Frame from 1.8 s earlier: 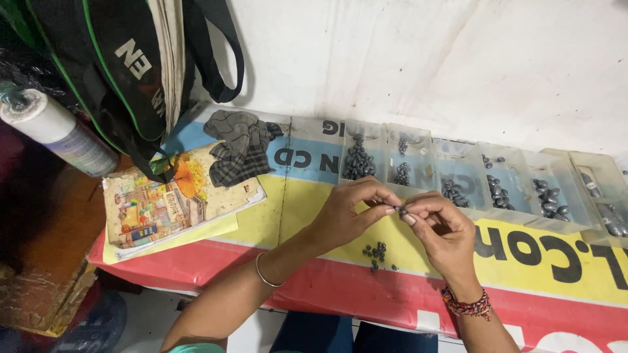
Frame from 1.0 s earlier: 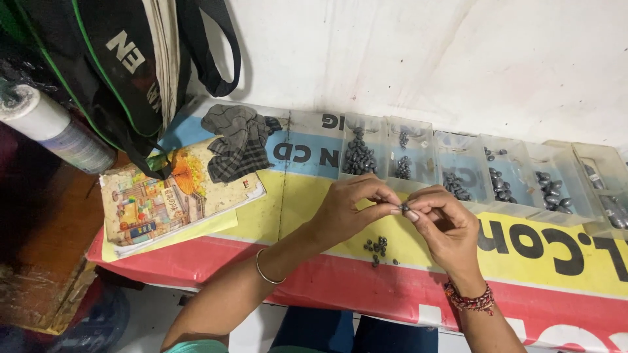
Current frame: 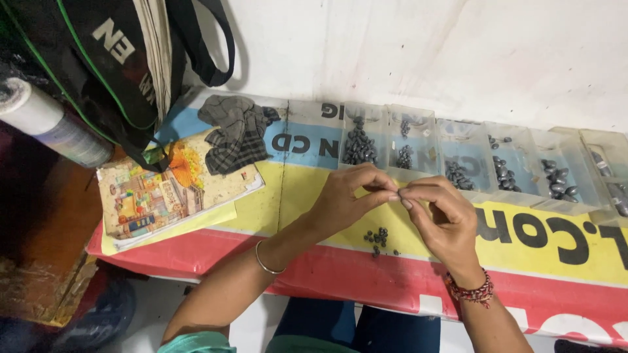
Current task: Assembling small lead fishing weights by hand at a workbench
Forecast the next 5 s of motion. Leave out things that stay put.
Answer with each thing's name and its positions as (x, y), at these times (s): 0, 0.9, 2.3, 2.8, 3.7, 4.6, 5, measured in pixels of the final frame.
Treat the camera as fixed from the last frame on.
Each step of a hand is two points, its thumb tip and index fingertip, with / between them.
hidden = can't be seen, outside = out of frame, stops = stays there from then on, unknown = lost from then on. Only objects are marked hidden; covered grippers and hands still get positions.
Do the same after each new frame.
left hand: (398, 194)/(396, 188) (374, 233)/(373, 230) (372, 200)/(377, 195) (384, 193)/(390, 187) (394, 192)/(400, 184) stops
right hand: (403, 198)/(401, 193) (399, 214)/(390, 210) (378, 228)/(376, 228) (378, 226)/(378, 225) (407, 199)/(408, 191) (403, 200)/(406, 192) (401, 200)/(405, 191)

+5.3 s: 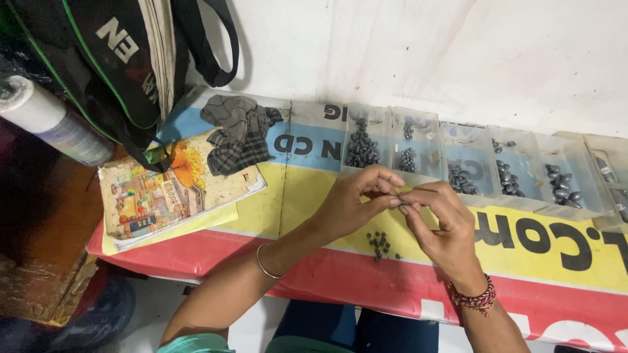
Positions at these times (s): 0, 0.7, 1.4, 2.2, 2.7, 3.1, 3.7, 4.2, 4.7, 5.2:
small dark lead fishing weight: hidden hidden (398, 207) (409, 199) (405, 195) (427, 160) hidden hidden hidden hidden
left hand: (397, 199)/(401, 181) (381, 225)/(380, 222) (394, 205)/(389, 204) (401, 195)/(403, 192) (400, 193)/(401, 187) (397, 200)/(399, 195) (368, 232)/(368, 230) (390, 206)/(387, 202) (395, 198)/(396, 196) (400, 202)/(402, 200)
right hand: (401, 202)/(401, 195) (421, 169)/(424, 168) (399, 212)/(397, 203) (409, 203)/(412, 197) (406, 197)/(406, 193) (430, 158)/(429, 158) (387, 235)/(380, 233) (397, 206)/(396, 197) (403, 206)/(407, 202) (407, 210)/(411, 206)

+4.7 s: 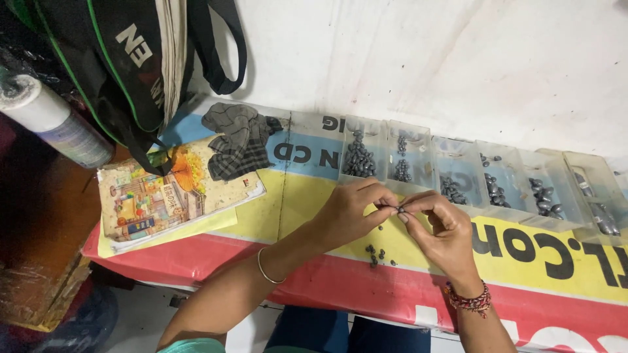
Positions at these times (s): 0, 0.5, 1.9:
left hand: (392, 206)/(392, 204) (396, 210)/(399, 208) (370, 212)/(368, 216)
right hand: (399, 215)/(403, 210) (403, 218)/(407, 214) (384, 199)/(382, 193)

